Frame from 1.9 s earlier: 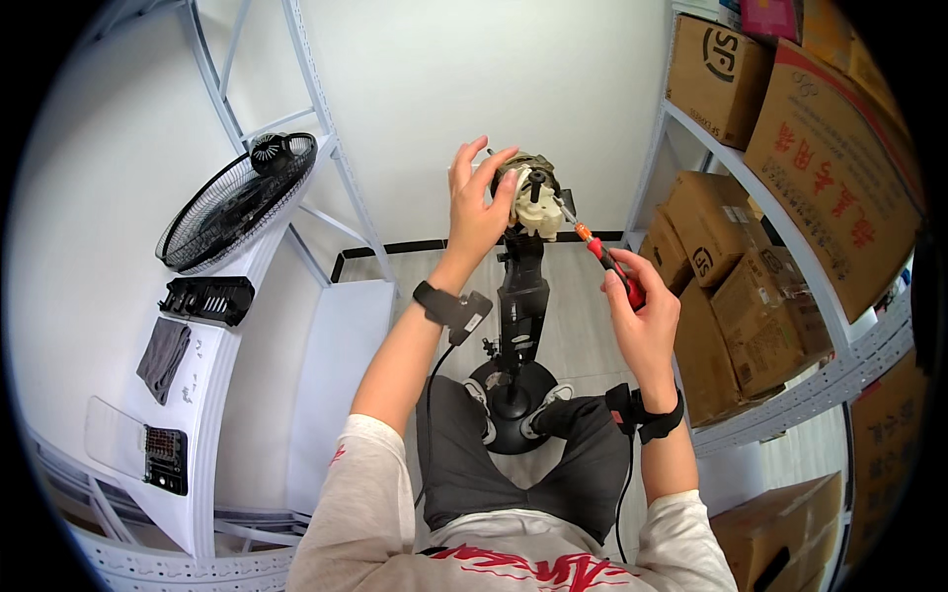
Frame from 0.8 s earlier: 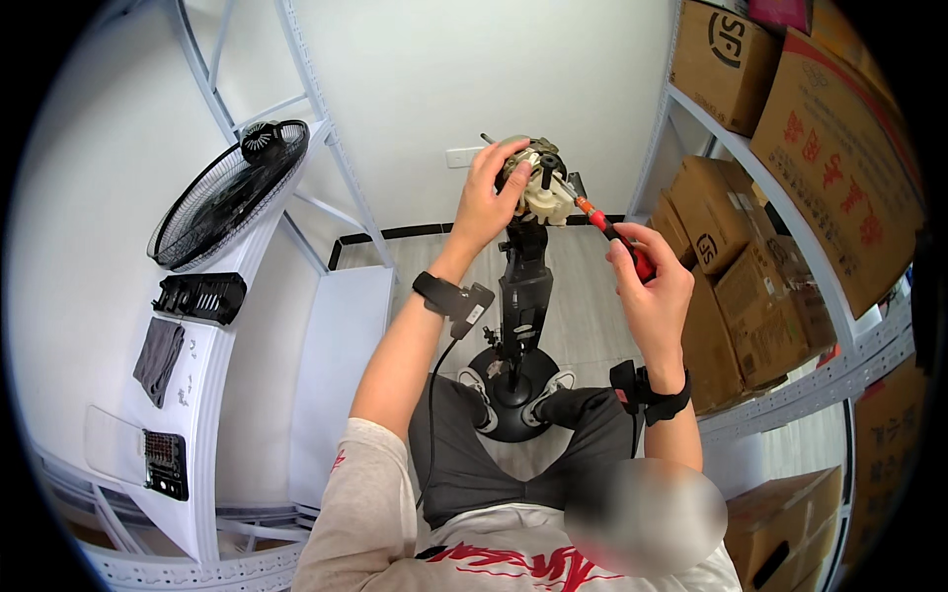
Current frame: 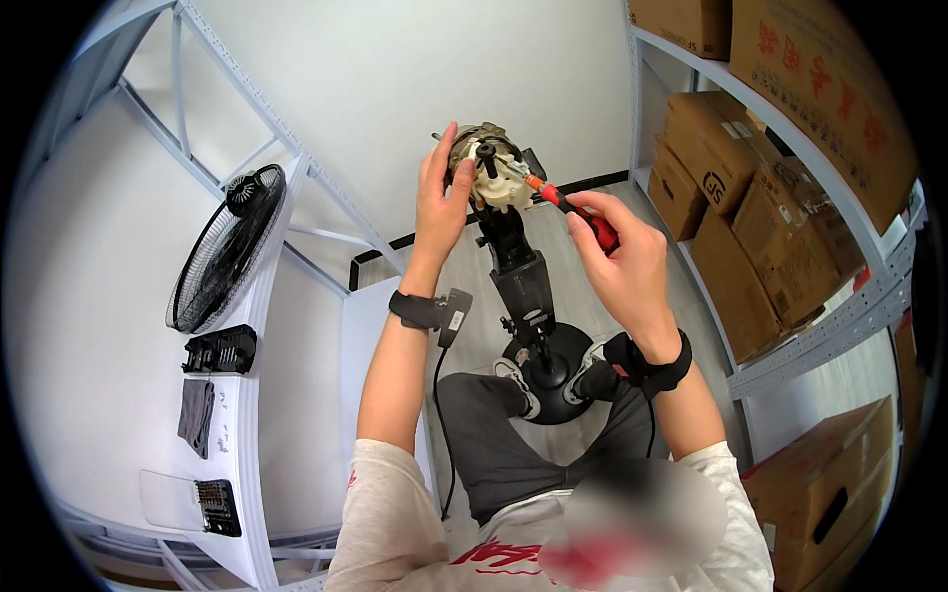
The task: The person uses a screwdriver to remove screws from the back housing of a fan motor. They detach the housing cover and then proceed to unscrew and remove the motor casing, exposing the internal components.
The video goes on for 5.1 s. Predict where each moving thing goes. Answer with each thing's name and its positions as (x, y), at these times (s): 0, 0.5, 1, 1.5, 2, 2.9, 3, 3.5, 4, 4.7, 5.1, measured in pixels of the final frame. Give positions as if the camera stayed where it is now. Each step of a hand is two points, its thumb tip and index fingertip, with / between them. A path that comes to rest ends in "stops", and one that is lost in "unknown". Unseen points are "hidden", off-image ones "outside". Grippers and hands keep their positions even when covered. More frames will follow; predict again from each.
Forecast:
red and black screwdriver: (563, 203) (558, 203) (557, 198) (551, 185) (558, 183) (555, 186) (558, 184) (551, 187) (562, 185) stops
left hand: (470, 160)/(451, 125) (462, 159)/(432, 121) (469, 163)/(431, 134) stops
right hand: (575, 221)/(577, 202) (573, 220)/(575, 202) (558, 208)/(562, 197) (565, 209)/(571, 191) (566, 202)/(595, 208) (568, 209)/(580, 189) (568, 207)/(582, 188) (567, 210)/(582, 196) (564, 202)/(587, 191) stops

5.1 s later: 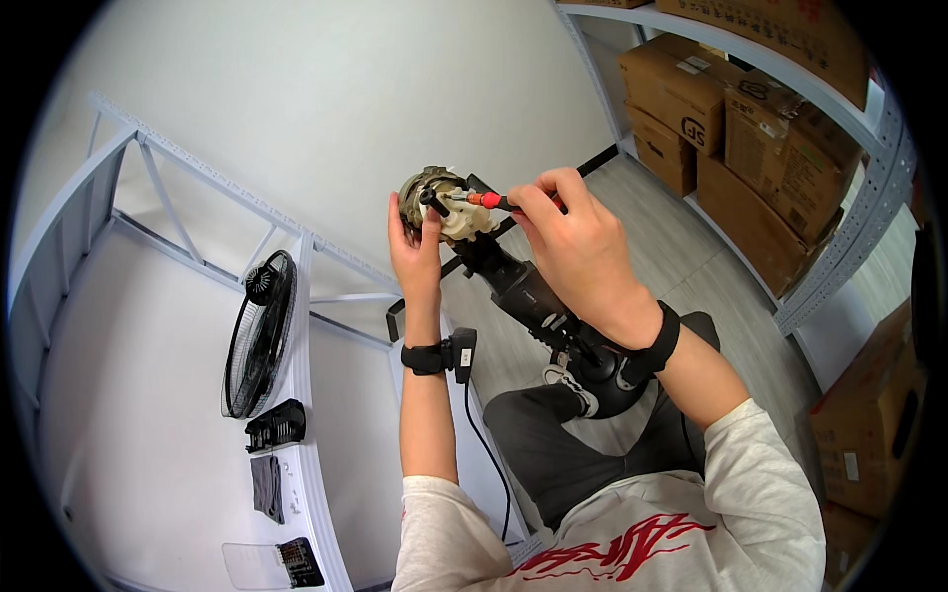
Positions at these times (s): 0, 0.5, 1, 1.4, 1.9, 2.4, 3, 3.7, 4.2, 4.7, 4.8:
red and black screwdriver: (501, 203) (503, 204) (508, 206) (516, 208) (529, 216) (533, 237) (517, 258) (510, 253) stops
left hand: (429, 208)/(395, 193) (424, 208)/(395, 194) (426, 224)/(397, 208) (422, 210)/(430, 183) (430, 205)/(439, 189) (389, 251)/(389, 242) (443, 244)/(448, 246) (465, 233)/(487, 240) (472, 229)/(498, 241) (399, 185)/(401, 176) (406, 180)/(415, 167)
right hand: (509, 218)/(530, 205) (523, 216)/(527, 207) (530, 218)/(530, 205) (539, 222)/(538, 209) (550, 228)/(553, 216) (551, 249)/(557, 237) (531, 270)/(539, 254) (525, 265)/(529, 251) (528, 258)/(525, 262) (516, 265)/(530, 281) (518, 266)/(535, 288)

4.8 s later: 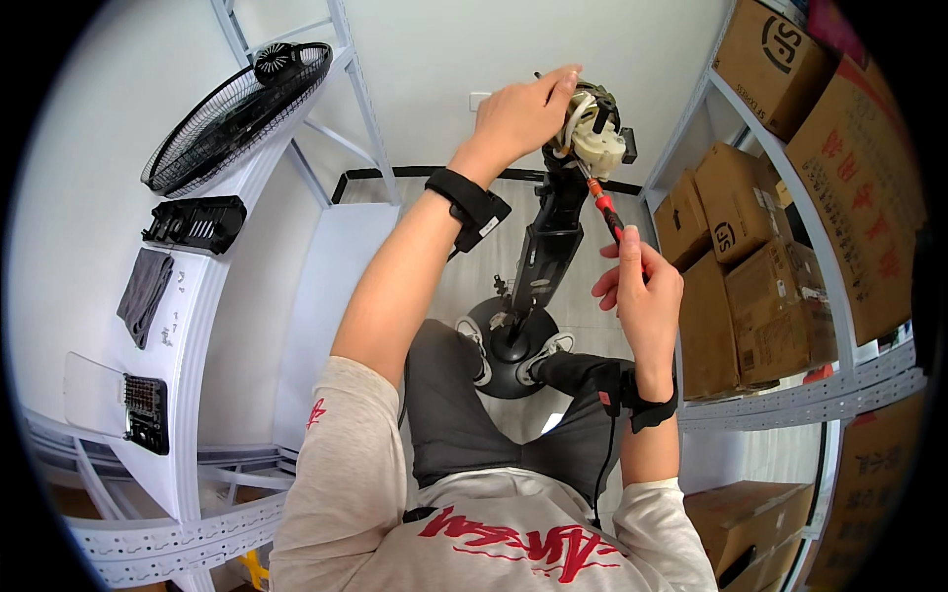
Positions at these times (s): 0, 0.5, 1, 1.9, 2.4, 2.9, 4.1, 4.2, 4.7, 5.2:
red and black screwdriver: (609, 213) (625, 220) (629, 219) (633, 219) (633, 219) (631, 221) (629, 219) (627, 221) (633, 228) (644, 237)
left hand: (572, 79)/(570, 76) (581, 86)/(578, 88) (583, 84)/(578, 85) (581, 86)/(575, 86) (581, 86)/(574, 86) (575, 90)/(568, 82) (573, 163)/(576, 172) (576, 162)/(570, 176) stops
right hand: (621, 232)/(605, 259) (627, 245)/(643, 250) (642, 244)/(652, 236) (642, 240)/(652, 228) (642, 236)/(652, 225) (639, 241)/(650, 236) (637, 248)/(634, 236) (637, 250)/(634, 238) (640, 258)/(641, 245) (648, 264)/(652, 254)

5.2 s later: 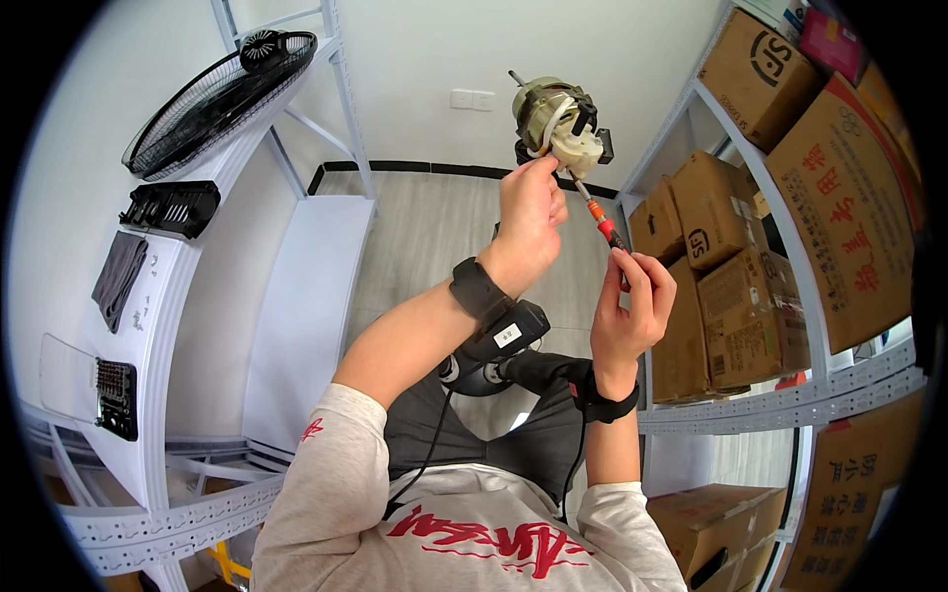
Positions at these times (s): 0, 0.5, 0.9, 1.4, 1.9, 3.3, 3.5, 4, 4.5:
red and black screwdriver: (612, 235) (617, 238) (615, 238) (614, 237) (610, 241) (606, 247) (607, 247) (636, 247) (689, 174)
small metal screw: hidden hidden hidden hidden hidden (544, 164) (520, 193) hidden hidden
left hand: (554, 156)/(547, 172) (553, 155)/(547, 170) (551, 156)/(544, 168) (549, 155)/(538, 173) (550, 156)/(542, 171) (535, 166)/(540, 175) (518, 187)/(524, 193) (527, 180)/(532, 187) (584, 152)/(557, 99)
right hand: (615, 262)/(619, 251) (622, 264)/(627, 255) (620, 261)/(626, 252) (617, 262)/(623, 251) (612, 263)/(620, 253) (610, 269)/(618, 259) (610, 270)/(616, 261) (639, 266)/(657, 262) (713, 161)/(738, 151)

